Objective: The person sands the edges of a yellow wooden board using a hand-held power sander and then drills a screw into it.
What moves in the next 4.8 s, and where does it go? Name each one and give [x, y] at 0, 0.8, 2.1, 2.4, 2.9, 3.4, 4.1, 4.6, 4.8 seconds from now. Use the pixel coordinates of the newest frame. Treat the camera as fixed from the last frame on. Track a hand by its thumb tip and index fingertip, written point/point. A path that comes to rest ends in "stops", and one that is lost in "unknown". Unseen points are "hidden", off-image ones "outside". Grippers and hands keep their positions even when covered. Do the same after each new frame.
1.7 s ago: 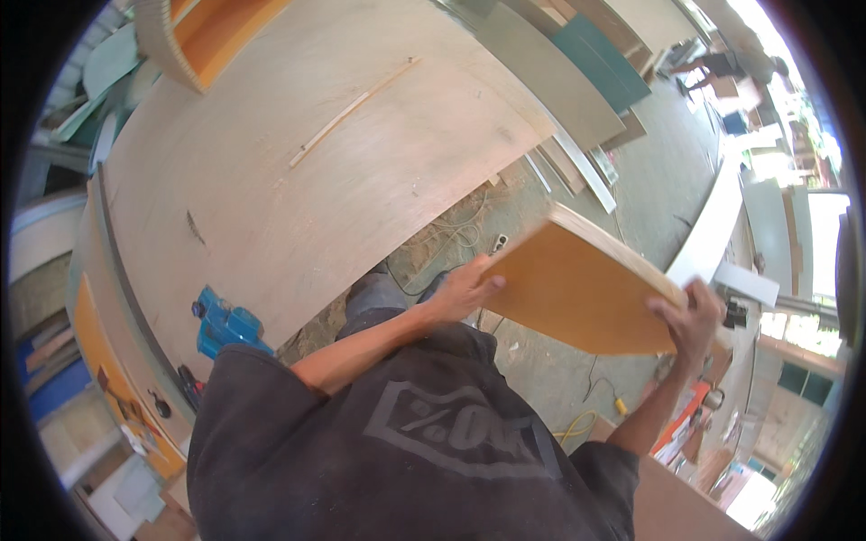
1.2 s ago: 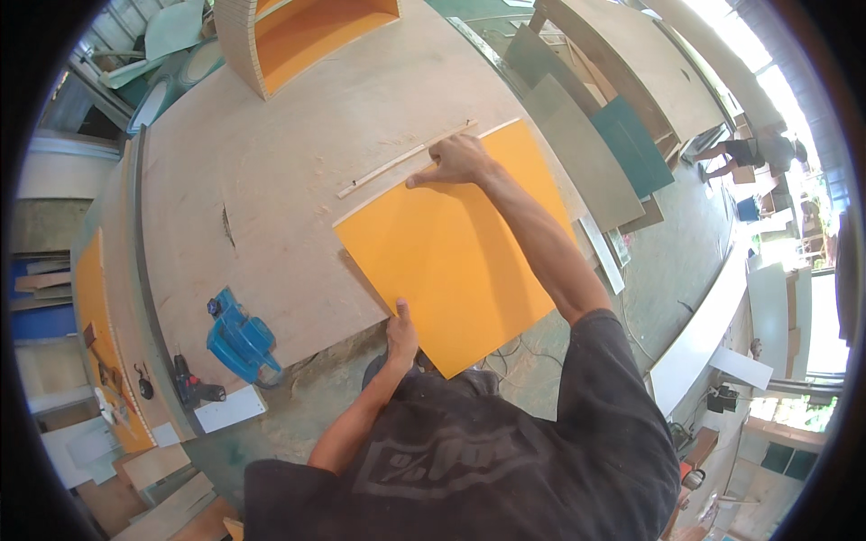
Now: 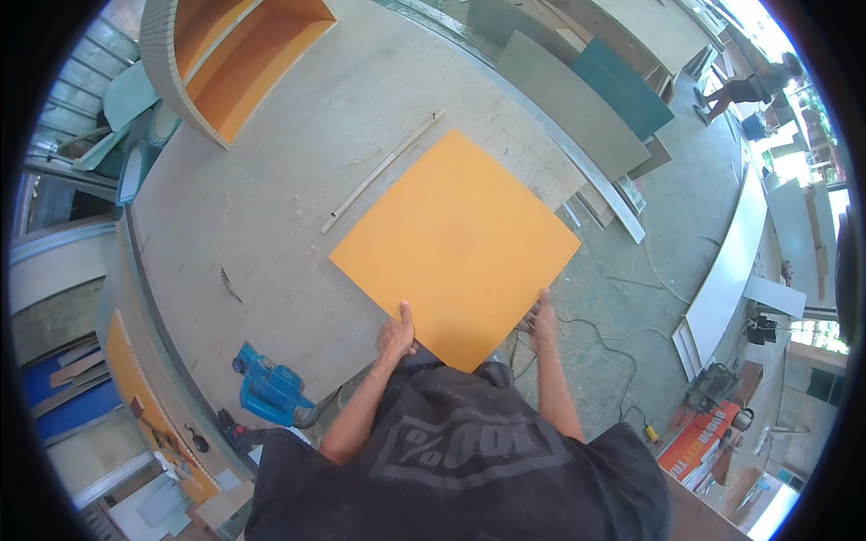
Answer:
yellow wooden board: [455, 249] [449, 232] [459, 222] [460, 223] [463, 231] [448, 240] stops
blue hand-held power planer (sander): [271, 387] [271, 387] [271, 387] [271, 387] [271, 387] [271, 387] [259, 381] [347, 426] [417, 438]
left hand: [405, 305]/[411, 337] [351, 249]/[329, 242] [359, 237]/[334, 229] [357, 232]/[331, 223] [436, 246]/[421, 209] [400, 263]/[387, 226] [203, 436]/[208, 429] [241, 404]/[241, 391] [346, 337]/[346, 334]
right hand: [550, 289]/[533, 295] [544, 272]/[521, 268] [532, 259]/[517, 261] [531, 254]/[512, 263] [521, 328]/[509, 335] [479, 369]/[478, 370] [245, 395]/[261, 381] [359, 426]/[367, 428] [462, 447]/[445, 444]

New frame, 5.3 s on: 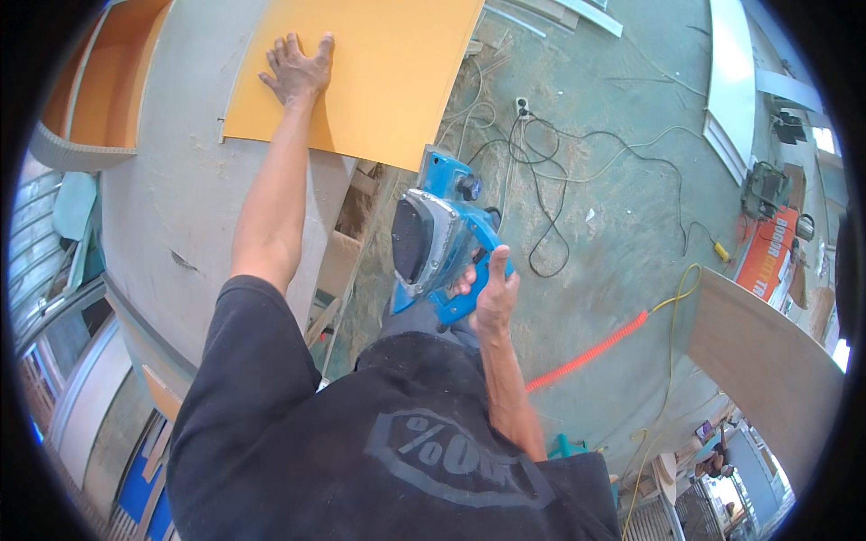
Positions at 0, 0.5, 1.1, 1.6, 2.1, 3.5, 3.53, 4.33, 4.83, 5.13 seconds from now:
blue hand-held power planer (sander): [444, 241] [443, 225] [437, 228] [437, 224] [451, 200] [572, 266] [573, 269] [492, 194] [488, 187] [489, 183]
left hand: [332, 40]/[288, 35] [333, 37]/[288, 33] [335, 39]/[292, 34] [322, 55]/[277, 48] [289, 93]/[242, 84] [300, 60]/[251, 53] [299, 61]/[250, 55] [302, 62]/[253, 53] [288, 73]/[241, 64] unknown
right hand: [507, 246]/[474, 257] [488, 245]/[460, 255] [482, 248]/[459, 262] [489, 240]/[466, 256] [527, 212]/[497, 231] [576, 253]/[578, 266] [577, 256]/[576, 269] [543, 210]/[518, 229] [538, 212]/[516, 226] [534, 209]/[516, 230]

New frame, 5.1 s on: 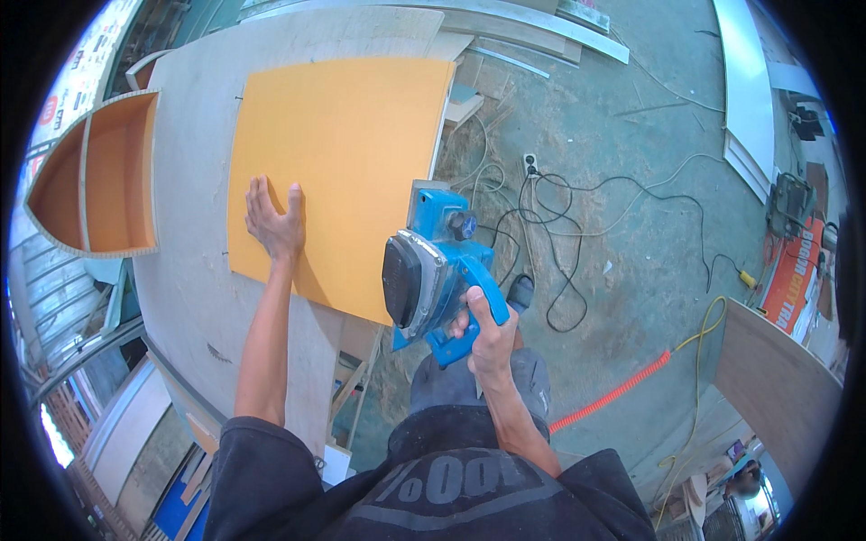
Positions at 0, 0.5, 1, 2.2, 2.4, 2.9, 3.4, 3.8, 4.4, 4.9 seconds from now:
blue hand-held power planer (sander): [437, 273] [437, 273] [434, 268] [445, 249] [443, 250] [444, 253] [435, 261] [442, 246] [465, 167] [593, 297]
right hand: [473, 289]/[464, 305] [472, 295]/[464, 305] [505, 285]/[469, 296] [528, 255]/[493, 275] [531, 256]/[495, 276] [540, 250]/[501, 270] [523, 280]/[482, 292] [525, 258]/[486, 280] [581, 153]/[535, 181] [638, 279]/[621, 295]

